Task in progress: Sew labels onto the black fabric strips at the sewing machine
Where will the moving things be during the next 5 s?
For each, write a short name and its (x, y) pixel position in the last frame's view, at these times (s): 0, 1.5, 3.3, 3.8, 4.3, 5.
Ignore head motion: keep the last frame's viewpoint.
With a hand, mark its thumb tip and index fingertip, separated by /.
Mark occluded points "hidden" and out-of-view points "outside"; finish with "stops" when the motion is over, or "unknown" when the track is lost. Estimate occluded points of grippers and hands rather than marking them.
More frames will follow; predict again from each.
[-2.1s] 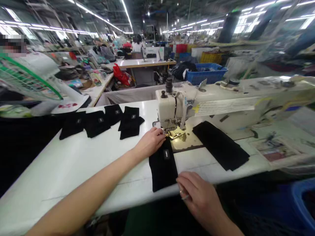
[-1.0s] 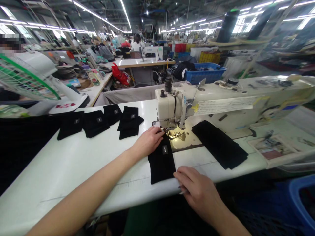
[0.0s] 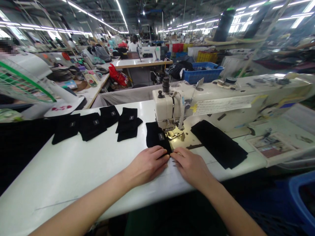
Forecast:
black fabric strip with label: (157, 137) (152, 124) (143, 129) (138, 127) stops
black fabric strip with label: (218, 143) (218, 143) (202, 144) (187, 153) (148, 176) (167, 171)
small slim metal hand tool: (176, 165) (219, 147) (225, 149) (213, 170) (191, 207) (182, 198)
left hand: (168, 164)/(170, 159) (163, 141)/(165, 138) (147, 140)/(145, 128) (141, 139)/(140, 127) (173, 154)/(181, 155) (158, 154)/(159, 141)
right hand: (178, 160)/(170, 157) (214, 143)/(212, 138) (216, 148)/(214, 144) unknown

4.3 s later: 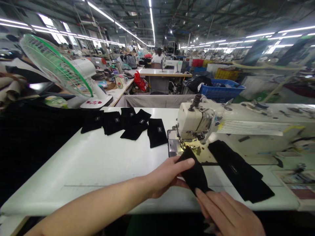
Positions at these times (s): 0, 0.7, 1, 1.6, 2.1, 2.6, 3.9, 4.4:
black fabric strip with label: (195, 176) (188, 174) (185, 181) (174, 182) (177, 179) (178, 174) (177, 170) (178, 166)
small slim metal hand tool: (209, 225) (198, 213) (232, 235) (214, 216) (208, 216) (201, 216) (196, 212) (198, 213)
left hand: (196, 164)/(201, 167) (175, 161)/(176, 148) (169, 162)/(179, 161) (175, 150)/(173, 154) (179, 149)/(179, 151) (178, 149)/(179, 148) (175, 150)/(181, 147) (185, 206)/(194, 200)
right hand: (207, 209)/(194, 196) (192, 201)/(196, 182) (212, 211)/(206, 204) (195, 208)/(189, 199) (203, 211)/(190, 202) (200, 203)/(192, 200) (207, 208)/(190, 197) (205, 209)/(189, 194)

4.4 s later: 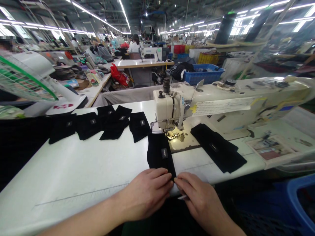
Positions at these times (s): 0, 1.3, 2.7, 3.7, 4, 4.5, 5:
black fabric strip with label: (161, 158) (158, 137) (152, 122) (142, 119) stops
black fabric strip with label: (213, 148) (213, 148) (213, 145) (213, 152) (168, 177) (163, 172) (162, 169)
small slim metal hand tool: (183, 197) (175, 163) (215, 154) (237, 171) (211, 200) (194, 196) (190, 196)
left hand: (169, 194)/(177, 186) (165, 165)/(170, 161) (161, 140)/(166, 140) (149, 131)/(150, 129) (165, 145)/(169, 148) (166, 143)/(165, 145) (165, 143)/(164, 144)
right hand: (189, 191)/(174, 181) (177, 160)/(169, 157) (209, 151)/(210, 147) (222, 160)/(217, 149) (187, 187)/(186, 193) (180, 189)/(175, 188) (180, 195)/(173, 188)

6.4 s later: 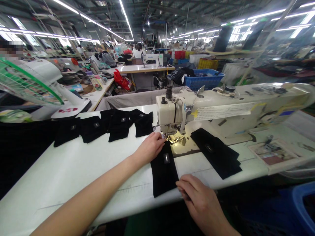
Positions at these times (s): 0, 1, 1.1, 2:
black fabric strip with label: (164, 165) (163, 161) (163, 160) (162, 154)
small slim metal hand tool: (185, 198) (185, 200) (184, 199) (182, 184)
left hand: (164, 144)/(166, 143) (171, 195)/(178, 186) (172, 194)/(178, 185) (171, 183)/(176, 176)
right hand: (190, 192)/(177, 189) (189, 192)/(177, 187) (188, 191)/(177, 186) (185, 181)/(175, 176)

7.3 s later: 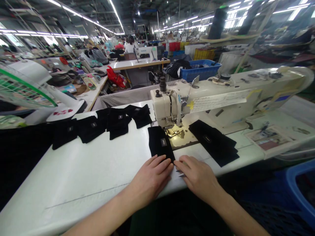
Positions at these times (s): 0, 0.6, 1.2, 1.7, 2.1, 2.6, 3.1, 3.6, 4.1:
black fabric strip with label: (160, 145) (159, 141) (157, 134) (156, 130) (155, 127) (154, 125) (153, 124) (153, 124) (151, 160)
small slim metal hand tool: (180, 173) (177, 165) hidden hidden hidden hidden hidden hidden (174, 182)
left hand: (170, 176)/(175, 166) (168, 170)/(173, 160) (166, 158)/(170, 150) (165, 149)/(168, 144) (164, 143)/(167, 139) (163, 141)/(167, 136) (163, 140)/(166, 135) (162, 142)/(164, 132) (159, 191)/(164, 174)
right hand: (185, 171)/(175, 164) (180, 163)/(173, 159) (175, 153)/(171, 150) (173, 144)/(170, 143) (174, 146)/(170, 143) (176, 150)/(171, 146) (175, 148)/(170, 144) (176, 149)/(173, 147) (178, 176)/(169, 172)

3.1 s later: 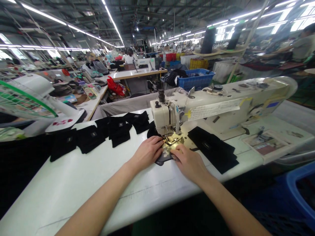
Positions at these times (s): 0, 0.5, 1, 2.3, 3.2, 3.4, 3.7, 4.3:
black fabric strip with label: (154, 132) (153, 132) (152, 169) (154, 175) (151, 170) (150, 168) (153, 168) (150, 167)
small slim metal hand tool: hidden hidden (176, 192) hidden hidden hidden (176, 199) (176, 185)
left hand: (163, 148)/(166, 142) (163, 150)/(164, 140) (161, 202)/(165, 184) (149, 147)/(148, 149) (145, 147)/(146, 143) (142, 146)/(142, 143) (135, 148)/(133, 146) (133, 148)/(134, 147)
right hand: (176, 156)/(171, 152) (177, 156)/(173, 154) (179, 185)/(171, 181) (166, 169)/(165, 171) (168, 173)/(167, 174) (167, 175)/(167, 174) (177, 187)/(162, 182) (170, 181)/(163, 179)

